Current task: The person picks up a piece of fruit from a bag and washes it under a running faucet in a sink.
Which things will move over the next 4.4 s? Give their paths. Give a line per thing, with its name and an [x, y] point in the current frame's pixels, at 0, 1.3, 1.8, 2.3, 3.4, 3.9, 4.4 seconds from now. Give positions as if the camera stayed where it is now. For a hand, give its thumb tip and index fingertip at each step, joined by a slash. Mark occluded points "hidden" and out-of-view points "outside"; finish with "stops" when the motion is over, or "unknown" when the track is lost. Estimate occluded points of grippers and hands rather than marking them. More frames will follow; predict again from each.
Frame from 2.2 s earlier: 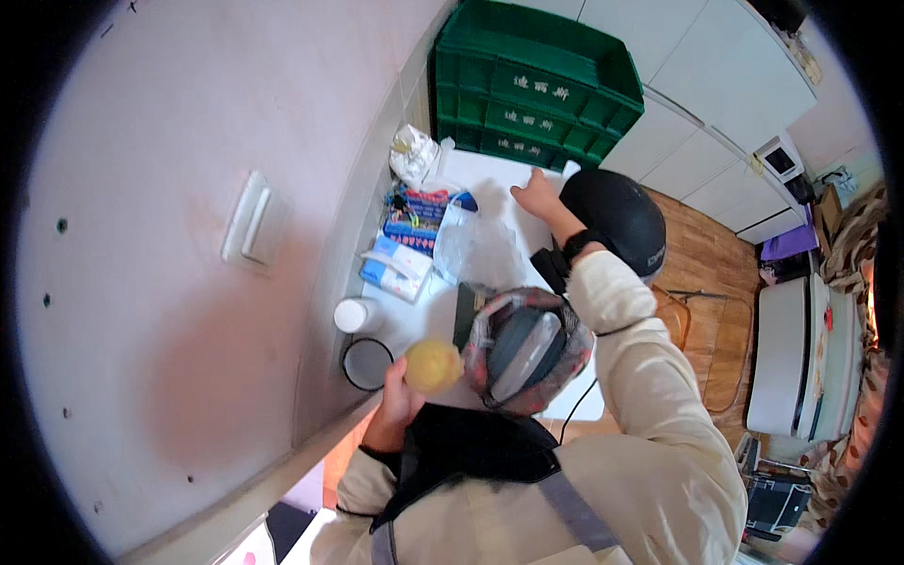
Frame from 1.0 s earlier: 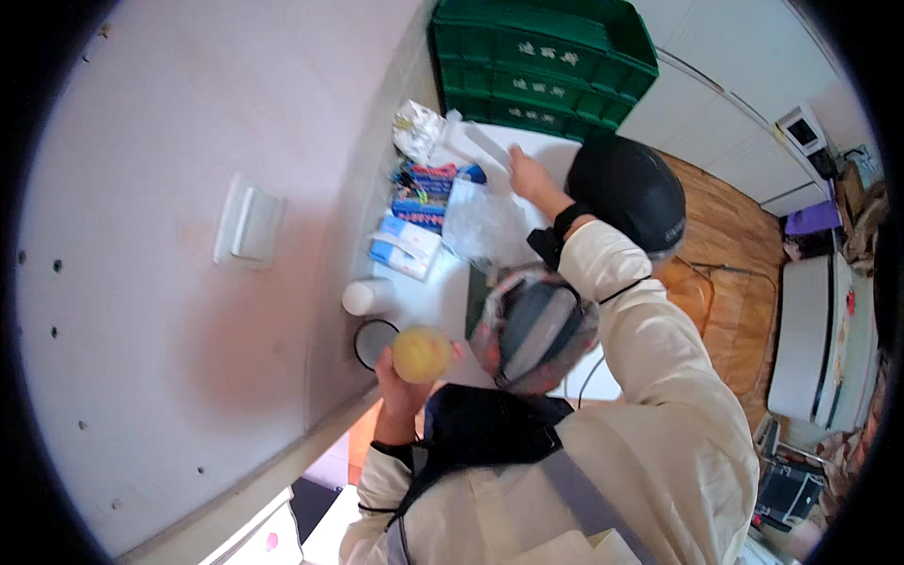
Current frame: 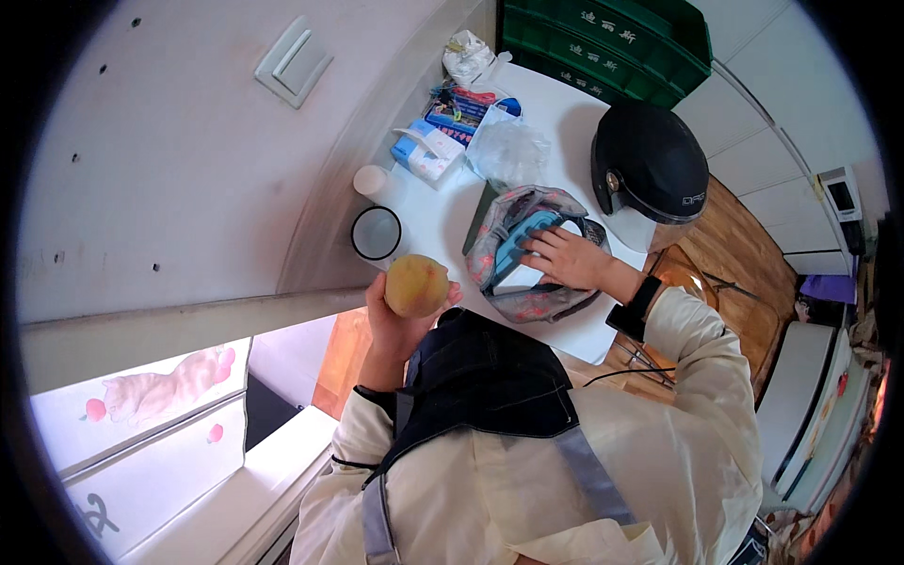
round yellow fruit: [417, 285] [416, 277] [411, 281] [401, 288] [388, 176] [637, 303] [715, 495]
long slim white case: [525, 275] [573, 302] [543, 256] [520, 243] [567, 83] [605, 435] [581, 539]
grey and pink patterned lunch bag: [537, 254] [537, 253] [526, 244] [527, 254] [515, 95] [542, 104] [542, 104]
left hand: [376, 272]/[430, 262] [381, 263]/[432, 254] [373, 269]/[427, 258] [363, 278]/[416, 263] [420, 215]/[367, 137] [633, 286]/[655, 289] [732, 477]/[718, 502]
right hand: [543, 280]/[525, 257] [602, 311]/[583, 289] [564, 275]/[551, 259] [536, 268]/[525, 255] [552, 113]/[554, 92] [595, 435]/[601, 425] [579, 533]/[582, 528]

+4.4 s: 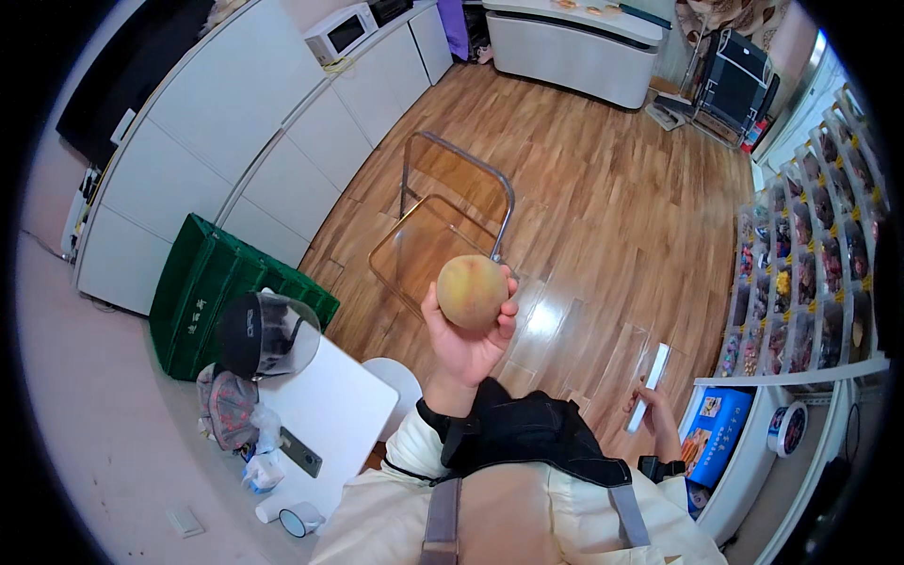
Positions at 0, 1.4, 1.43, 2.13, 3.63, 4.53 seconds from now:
round yellow fruit: [472, 291] [445, 94] [441, 95] [331, 114] hidden [384, 109]
long slim white case: [648, 386] [532, 1] outside outside hidden hidden
left hand: [430, 280]/[499, 268] [434, 98]/[441, 89] [431, 100]/[438, 91] [325, 116]/[327, 115] [305, 175]/[300, 189] [393, 98]/[385, 116]
right hand: [641, 388]/[642, 377] [543, 12]/[537, 1] [530, 6]/outside outside [145, 90]/[143, 89] [317, 164]/[321, 172]

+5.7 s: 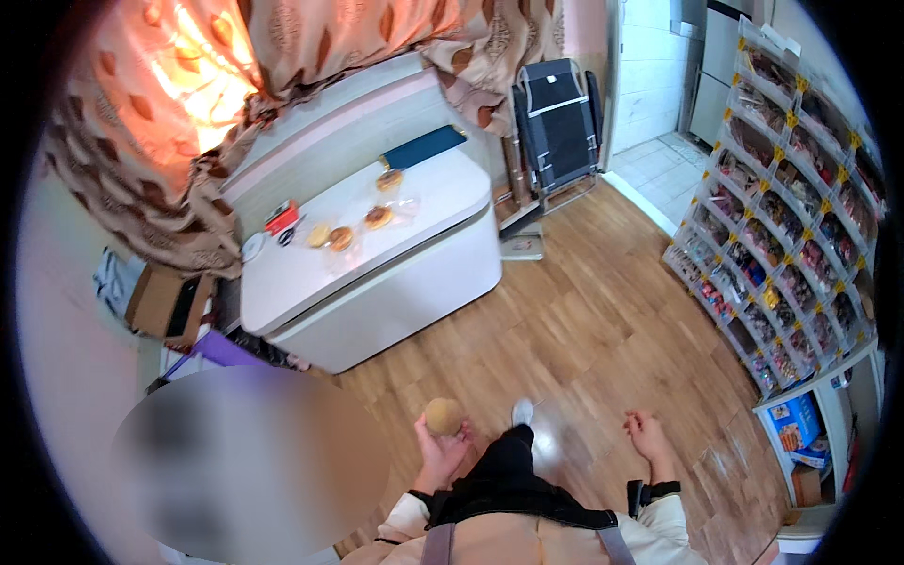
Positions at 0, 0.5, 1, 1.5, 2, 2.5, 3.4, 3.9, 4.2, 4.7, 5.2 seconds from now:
round yellow fruit: [444, 417] [555, 188] [608, 136] [634, 103] [676, 97] [709, 109] [782, 162] [840, 213] [860, 236] hidden hidden
left hand: [424, 413]/[455, 408] [541, 179]/[562, 187] [598, 128]/[614, 137] [628, 97]/[639, 105] [672, 90]/[680, 100] [708, 104]/[712, 113] [783, 159]/[783, 167] [841, 210]/[841, 217] [861, 233]/[861, 241] unknown
right hand: [631, 417]/[628, 415] [643, 423]/[638, 429] [678, 265]/[677, 271] [670, 244]/[670, 251] [688, 204]/[685, 208] [699, 180]/[695, 185] [788, 212]/[787, 216] [777, 227]/[775, 227] [847, 259]/[847, 260] [878, 291]/[878, 295] unknown

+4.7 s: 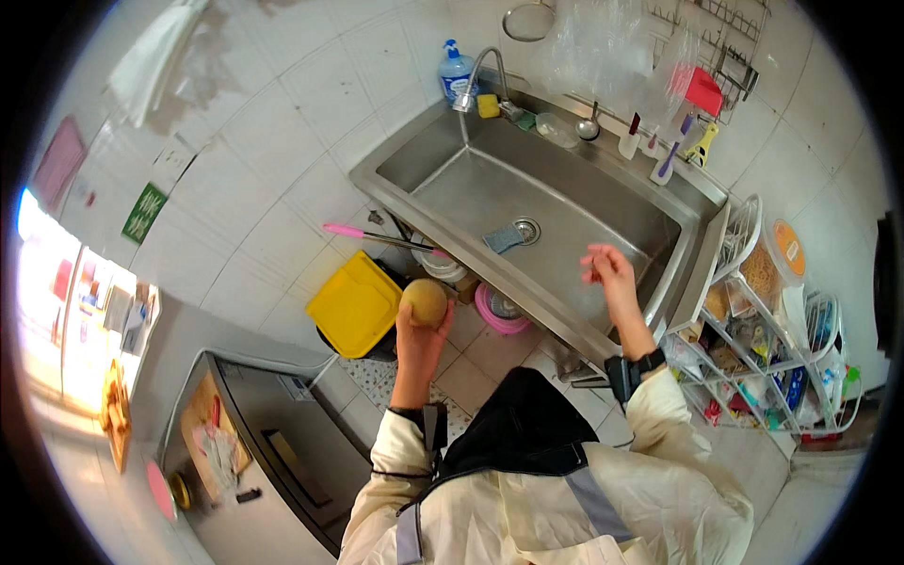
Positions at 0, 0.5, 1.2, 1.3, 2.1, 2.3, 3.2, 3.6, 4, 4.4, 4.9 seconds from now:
round yellow fruit: [424, 302] [427, 195] [456, 156] [458, 154] [464, 153] stops
left hand: [405, 303]/[423, 289] [413, 183]/[425, 182] [444, 146]/[453, 147] [447, 144]/[457, 145] [454, 143]/[462, 144] [454, 144]/[463, 145] [459, 141]/[470, 144] stops
right hand: [598, 257]/[589, 250] [504, 120]/[504, 113] [497, 127]/[502, 129] [497, 126]/[503, 129] [498, 124]/[503, 127] [499, 123]/[504, 127] [514, 128]/[506, 117] [518, 120]/[513, 114] [523, 125]/[518, 117] [525, 124]/[519, 117] [523, 116]/[520, 116]

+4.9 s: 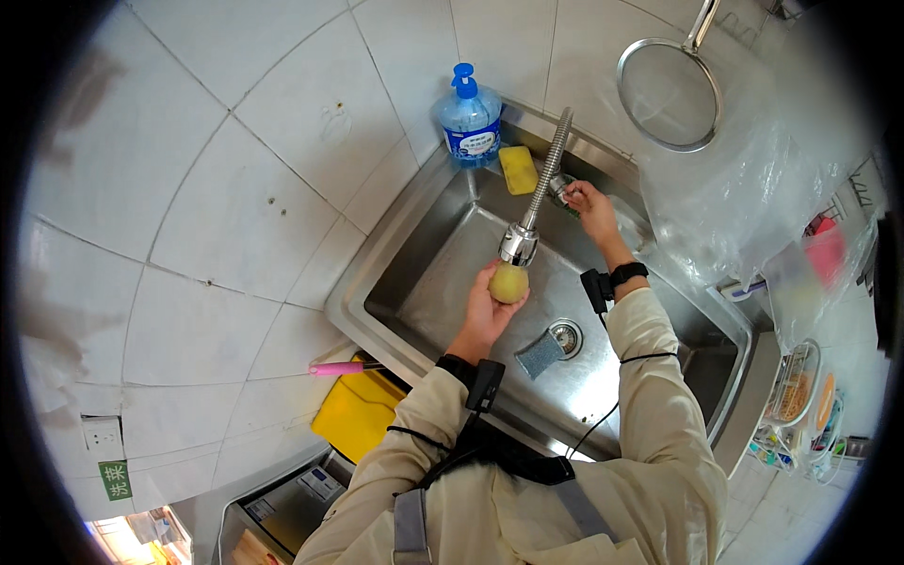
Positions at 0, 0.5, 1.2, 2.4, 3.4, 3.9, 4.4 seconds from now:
left hand: [492, 267]/[506, 264] [487, 255]/[495, 246] [486, 256]/[498, 257] [491, 258]/[506, 261] [498, 253]/[510, 246] [492, 254]/[500, 253] [496, 260]/[502, 257]
right hand: [574, 192]/[568, 190] [501, 266]/[503, 252] [499, 265]/[498, 264] [502, 282]/[515, 267] [515, 252]/[513, 249] [501, 270]/[507, 266] [501, 274]/[516, 259]

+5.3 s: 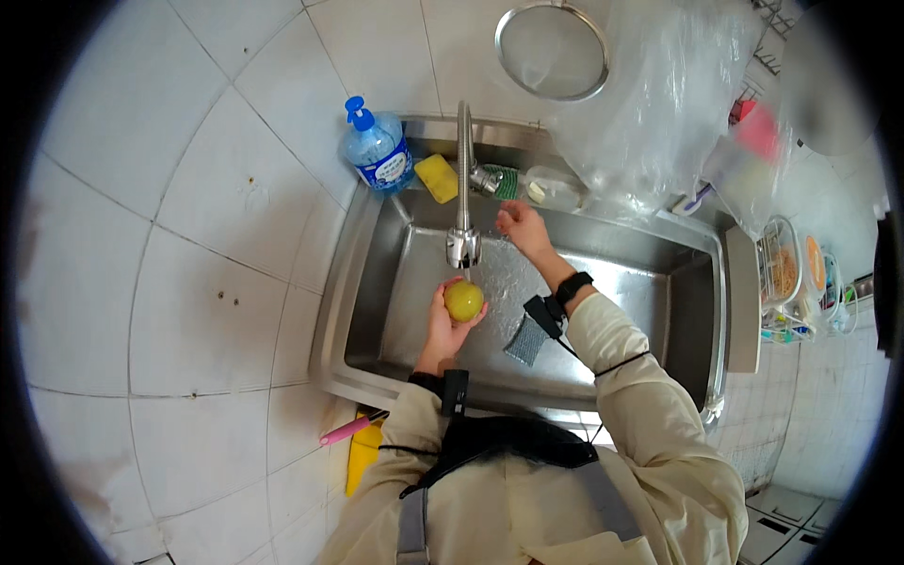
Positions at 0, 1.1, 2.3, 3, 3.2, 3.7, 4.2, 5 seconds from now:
left hand: [443, 285]/[460, 281] [450, 284]/[465, 279] [450, 283]/[459, 271] [465, 287]/[453, 265] [455, 278]/[451, 264] [441, 279]/[448, 263] [454, 277]/[460, 271] [460, 281]/[454, 264]
right hand: [499, 214]/[502, 209] [501, 171]/[507, 176] [488, 239]/[495, 223] [479, 262]/[463, 269] [468, 272]/[467, 269] [457, 270]/[456, 263] [464, 289]/[461, 271] [466, 268]/[458, 269]

